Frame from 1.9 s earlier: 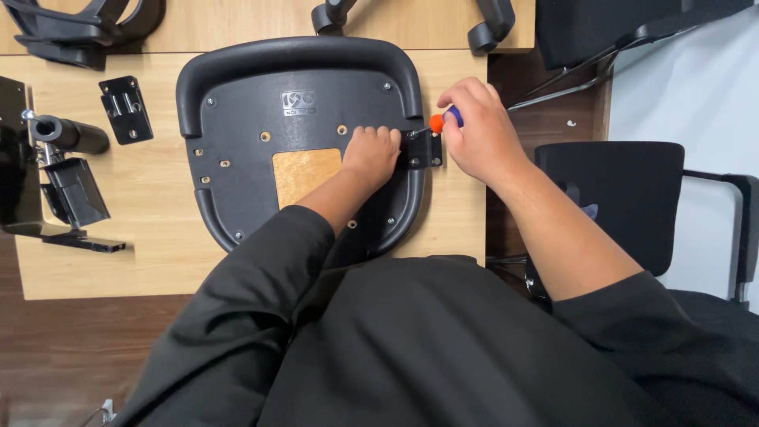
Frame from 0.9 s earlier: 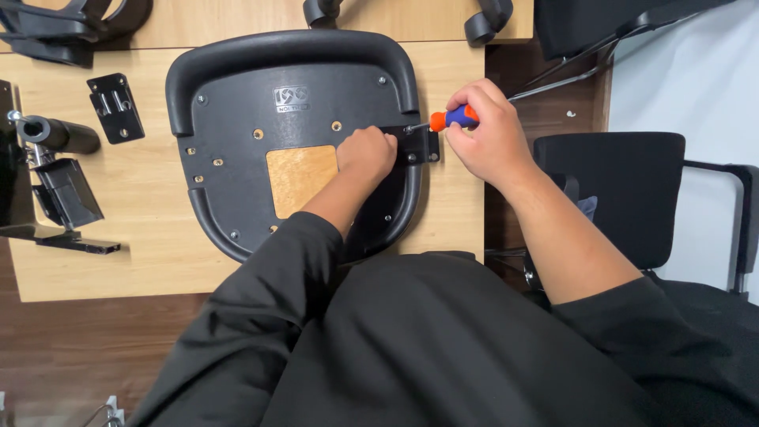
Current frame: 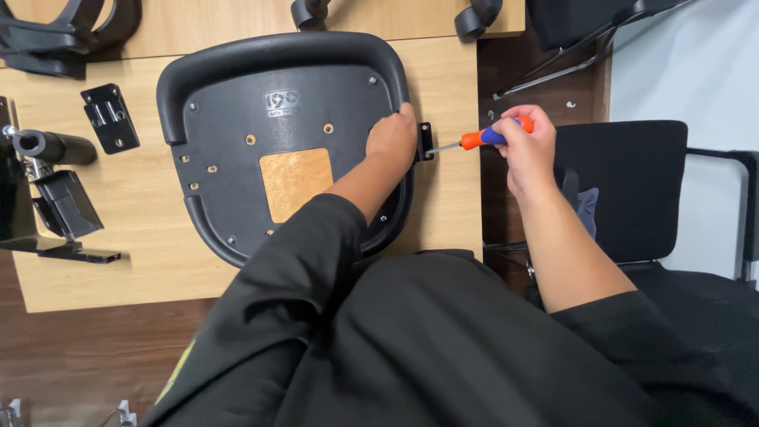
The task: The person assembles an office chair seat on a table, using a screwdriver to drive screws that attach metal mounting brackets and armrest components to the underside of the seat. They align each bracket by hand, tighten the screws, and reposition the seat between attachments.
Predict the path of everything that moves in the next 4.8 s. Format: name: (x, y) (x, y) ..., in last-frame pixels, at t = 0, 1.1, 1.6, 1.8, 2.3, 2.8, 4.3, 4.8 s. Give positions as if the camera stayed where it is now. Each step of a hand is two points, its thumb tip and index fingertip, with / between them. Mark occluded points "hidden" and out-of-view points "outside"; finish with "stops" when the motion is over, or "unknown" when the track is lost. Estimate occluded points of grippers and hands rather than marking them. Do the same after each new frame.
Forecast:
orange and blue screwdriver: (482, 138) (422, 155) (426, 154) (423, 156) hidden hidden (432, 147) (422, 151)
black metal mounting bracket: (421, 141) (403, 156) stops
left hand: (403, 131)/(402, 123) (405, 122)/(405, 125) (414, 137)/(406, 127) (417, 130)/(412, 143) (418, 139)/(408, 132) (418, 138)/(411, 142) (388, 126)/(392, 133) (274, 141)/(285, 145)
right hand: (497, 124)/(504, 116) (408, 163)/(422, 160) (411, 162)/(417, 153) (409, 162)/(420, 155) (417, 161)/(416, 153) (414, 168)/(419, 153) (414, 148)/(424, 146) (398, 156)/(407, 153)

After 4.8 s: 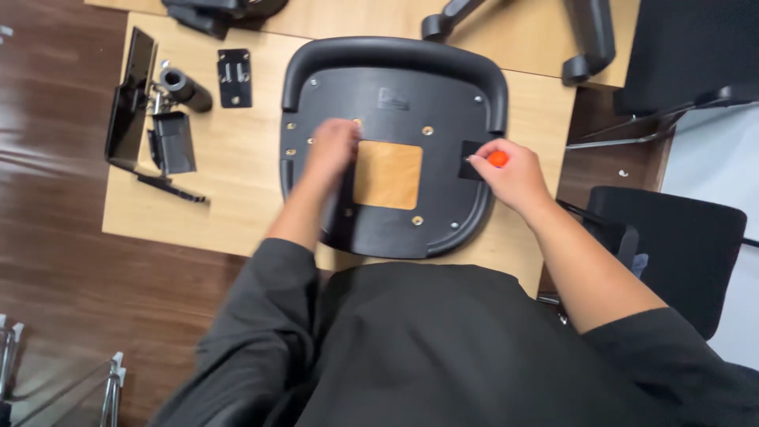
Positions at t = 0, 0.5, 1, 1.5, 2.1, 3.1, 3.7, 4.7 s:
orange and blue screwdriver: (497, 160) (457, 179) (448, 181) (497, 168) (527, 164) (518, 169) (516, 165) (517, 174)
left hand: (349, 125)/(357, 131) (188, 111)/(192, 105) (189, 94)/(184, 87) (155, 61)/(138, 36) (453, 183)/(460, 141) stops
right hand: (473, 160)/(480, 159) (434, 166)/(440, 165) (433, 179)/(438, 170) (501, 144)/(514, 148) (540, 149)/(553, 148) (522, 173)/(531, 149) stops

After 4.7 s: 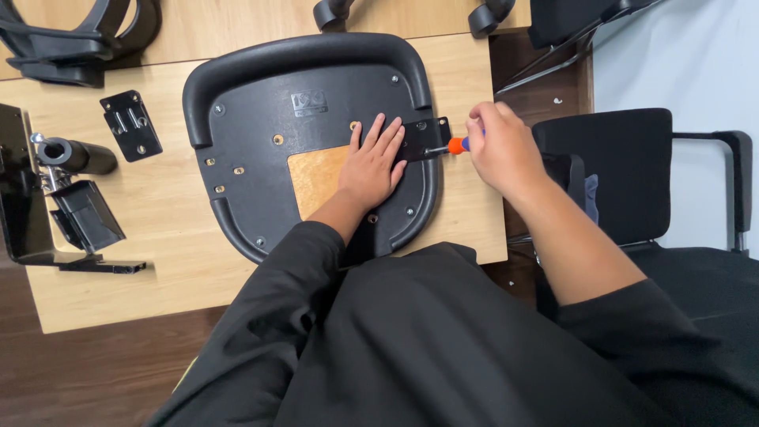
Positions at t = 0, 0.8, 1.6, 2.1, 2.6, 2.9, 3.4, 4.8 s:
orange and blue screwdriver: (463, 145) (466, 148) (461, 140) (477, 159) (489, 174) (495, 175) hidden (485, 172)
right hand: (469, 137)/(470, 121) (465, 134)/(476, 123) (461, 134)/(466, 119) (450, 117)/(454, 122) (424, 155)/(437, 152) (423, 154)/(439, 152) (426, 157)/(436, 153) (431, 153)/(436, 149)

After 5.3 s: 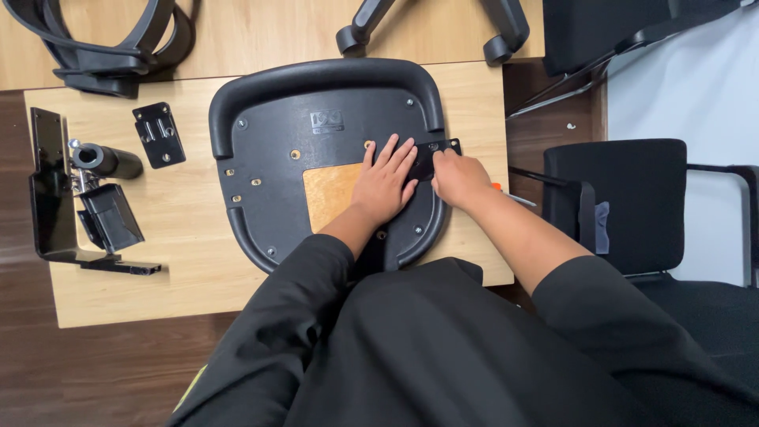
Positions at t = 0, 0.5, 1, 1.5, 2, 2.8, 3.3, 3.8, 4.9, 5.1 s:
orange and blue screwdriver: (496, 186) hidden hidden hidden (475, 196) (486, 198) (455, 202) (387, 212) (212, 207) (198, 200)
black metal mounting bracket: (428, 157) (428, 157) (428, 157) (428, 157) (434, 150) (431, 159) (188, 143) (195, 131) (211, 127) (211, 127)
left hand: (414, 184)/(414, 148) (415, 184)/(415, 149) (415, 183)/(415, 148) (418, 182)/(416, 147) (419, 182)/(423, 158) (412, 164)/(409, 150) (188, 149)/(184, 143) (195, 142)/(183, 138) (118, 171)/(112, 170) (126, 164)/(124, 161)
right hand: (437, 176)/(443, 166) (435, 177)/(438, 165) (438, 172)/(448, 164) (436, 172)/(443, 163) (439, 161)/(446, 160) (466, 156)/(459, 158) (441, 154)/(430, 158) (377, 167)/(373, 168) (204, 188)/(202, 174) (199, 173)/(203, 166)

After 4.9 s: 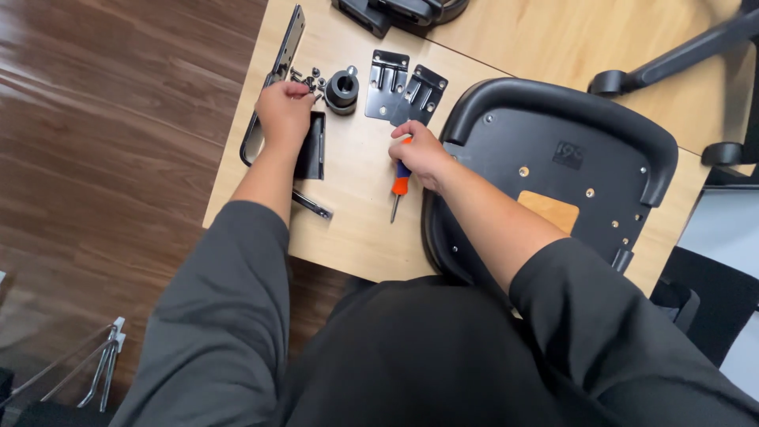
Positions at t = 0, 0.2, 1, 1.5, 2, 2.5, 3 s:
orange and blue screwdriver: (402, 177) (383, 161) (392, 153) stops
left hand: (313, 95)/(306, 91) (313, 89)/(312, 85) (319, 120)/(320, 106) (432, 144)/(427, 116) (546, 239)/(538, 189) (545, 260)/(533, 206) (537, 260)/(528, 208)
right hand: (392, 153)/(392, 137) (388, 134)/(391, 128) (434, 155)/(437, 138) (549, 204)/(570, 180) (566, 268)/(600, 239) (559, 263)/(592, 235) (555, 266)/(592, 238)

